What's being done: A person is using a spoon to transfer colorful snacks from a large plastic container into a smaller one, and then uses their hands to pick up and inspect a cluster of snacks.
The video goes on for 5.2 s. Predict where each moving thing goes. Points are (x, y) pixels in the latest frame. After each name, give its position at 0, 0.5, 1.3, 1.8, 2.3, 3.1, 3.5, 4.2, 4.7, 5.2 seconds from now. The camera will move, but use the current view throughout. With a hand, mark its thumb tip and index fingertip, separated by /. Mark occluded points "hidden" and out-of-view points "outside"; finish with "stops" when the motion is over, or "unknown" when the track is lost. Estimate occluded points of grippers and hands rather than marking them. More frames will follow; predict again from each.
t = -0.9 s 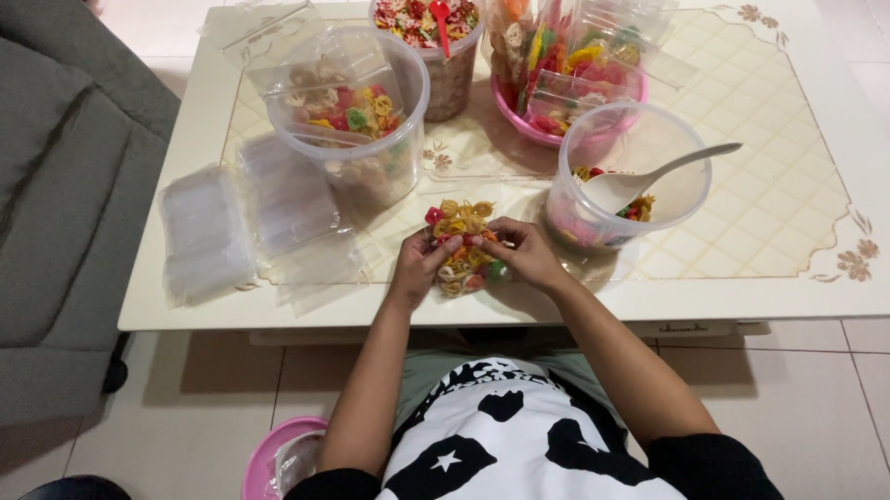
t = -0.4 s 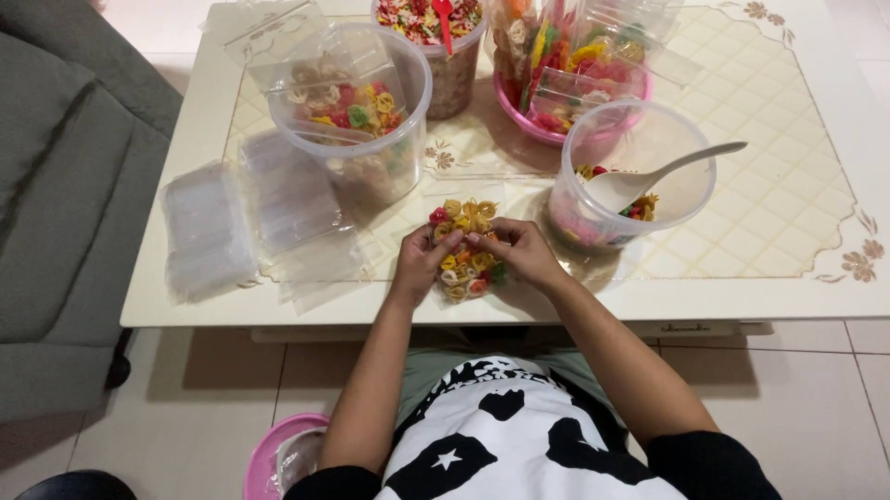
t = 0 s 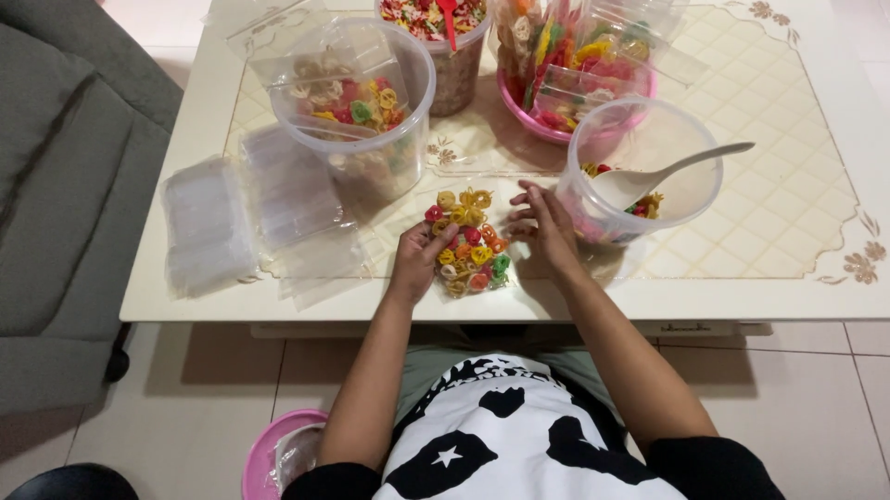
small clear bag of colorful snacks: (469, 243) (471, 244) (482, 242) (482, 236) (490, 229) (503, 244) (499, 242) (497, 256) stops
clear plastic tub with white spoon: (637, 175) (683, 168) stops
left hand: (461, 226)/(457, 231) (464, 228)/(462, 228) (488, 247)/(481, 225) (477, 231)/(477, 218) (492, 218)/(488, 206) (499, 222)/(489, 217) (503, 223)/(494, 215) (511, 220)/(505, 222) (511, 213)/(507, 222) (500, 224)/(498, 209)
right hand: (533, 188)/(522, 184) (574, 193)/(568, 180) (475, 259)/(482, 254) (484, 245)/(487, 242) (486, 221)/(486, 221) (491, 216)/(511, 231) (506, 212)/(506, 216) (500, 213)/(503, 216) (502, 205)/(502, 212) (504, 217)/(504, 213)

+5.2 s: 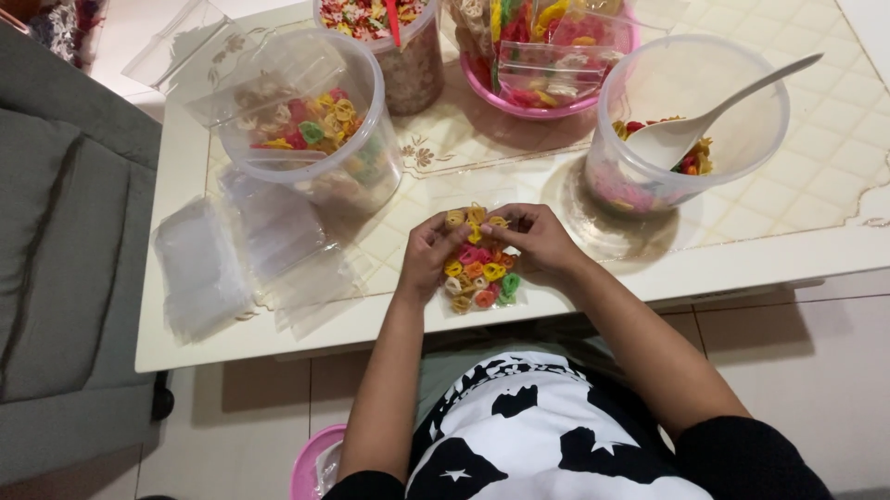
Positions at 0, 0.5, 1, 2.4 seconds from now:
small clear bag of colorful snacks: (478, 257) (469, 232) (467, 224) (478, 209)
right hand: (480, 222)/(481, 216) (475, 244)/(482, 195) (472, 249)/(479, 240) (481, 246)/(479, 232)

